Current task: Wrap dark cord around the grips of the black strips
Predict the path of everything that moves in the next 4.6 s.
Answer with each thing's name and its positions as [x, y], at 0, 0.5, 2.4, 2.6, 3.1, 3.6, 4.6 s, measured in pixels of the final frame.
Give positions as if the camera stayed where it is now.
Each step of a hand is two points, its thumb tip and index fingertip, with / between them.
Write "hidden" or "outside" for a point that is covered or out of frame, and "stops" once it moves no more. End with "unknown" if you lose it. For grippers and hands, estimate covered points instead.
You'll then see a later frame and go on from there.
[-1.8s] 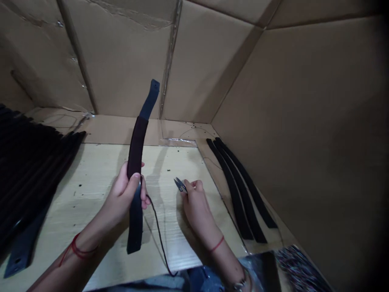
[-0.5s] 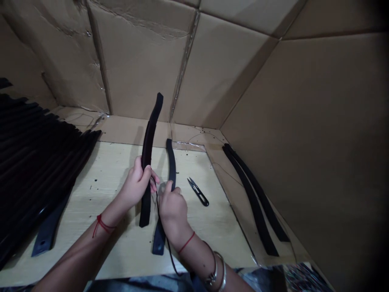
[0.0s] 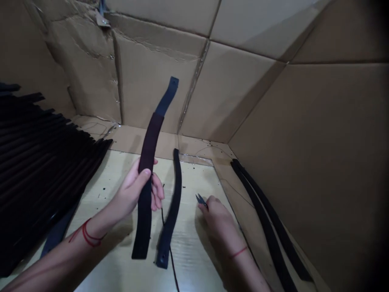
black strip with cord-wrapped grip: [146, 165] [148, 172] [166, 184] [168, 184] [158, 184] [164, 184] [166, 184]
black thread snips: [204, 204] [160, 193] [181, 188] [182, 188] [179, 193] [182, 193] [184, 197]
left hand: [154, 166]/[156, 162] [153, 177]/[154, 173] [162, 206]/[172, 186] [167, 210]/[175, 187] [158, 197]/[165, 187] [162, 194]/[169, 184] unknown
right hand: [204, 203]/[205, 206] [157, 189]/[163, 195] [165, 194]/[169, 195] [165, 196]/[171, 199] [158, 199]/[163, 198] [162, 199]/[170, 197] [159, 202]/[172, 206]

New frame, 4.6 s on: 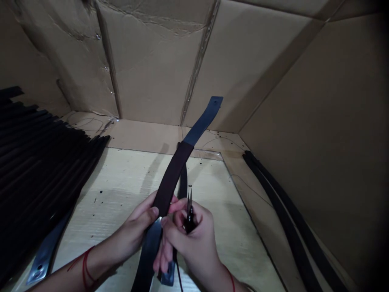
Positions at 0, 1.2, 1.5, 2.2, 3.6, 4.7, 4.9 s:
black strip with cord-wrapped grip: [167, 191] [169, 190] [171, 193] [177, 204] [159, 181] [147, 172] [142, 170]
black thread snips: [190, 214] [193, 206] [193, 205] [191, 213] [190, 206] [191, 179] [179, 195]
right hand: [158, 216]/[175, 220] [166, 208]/[180, 212] [168, 208]/[183, 212] [164, 216]/[176, 218] [171, 201]/[175, 212] [189, 188]/[193, 174] [178, 196]/[178, 189]

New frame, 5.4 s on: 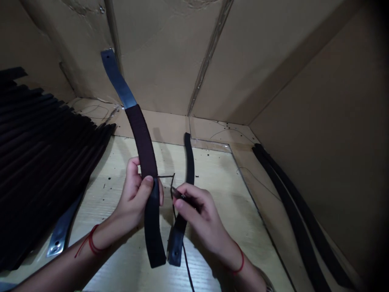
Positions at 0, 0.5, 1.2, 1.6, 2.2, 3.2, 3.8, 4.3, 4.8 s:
black strip with cord-wrapped grip: [148, 158] [159, 170] [159, 172] [145, 159] [156, 161] [159, 177] [157, 162] [156, 157] [164, 166]
black thread snips: [184, 199] [180, 202] [177, 203] [185, 191] [180, 200] [181, 204] [180, 202] [181, 202] [182, 205]
left hand: [153, 172]/[150, 167] [163, 184]/[160, 175] [163, 186]/[159, 177] [148, 168]/[148, 166] [161, 180]/[156, 172] [160, 178]/[163, 177] [162, 183]/[157, 173] [161, 184]/[156, 172] [164, 192]/[164, 178]
right hand: [175, 194]/[174, 206] [168, 200]/[169, 212] [169, 199]/[169, 216] [180, 188]/[177, 197] [172, 195]/[180, 189] [174, 199]/[186, 200] [173, 198]/[187, 198] [173, 197]/[188, 199] [174, 197]/[191, 204]

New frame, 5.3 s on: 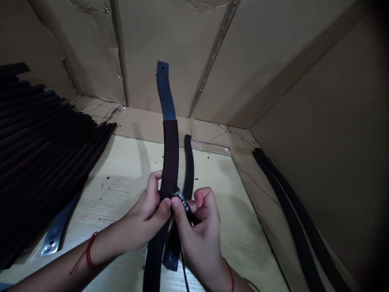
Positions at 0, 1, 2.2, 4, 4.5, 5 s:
black strip with cord-wrapped grip: [170, 174] [173, 176] [174, 179] [86, 179] hidden hidden
black thread snips: [185, 206] [184, 206] [186, 205] [204, 189] [198, 186] [196, 186]
left hand: [173, 195]/[175, 179] [174, 202]/[177, 177] [176, 206]/[179, 182] [84, 171]/[115, 186] unknown
right hand: [177, 196]/[194, 206] [176, 200]/[189, 207] [179, 199]/[191, 208] [190, 178]/[186, 180] [183, 183]/[181, 178] unknown

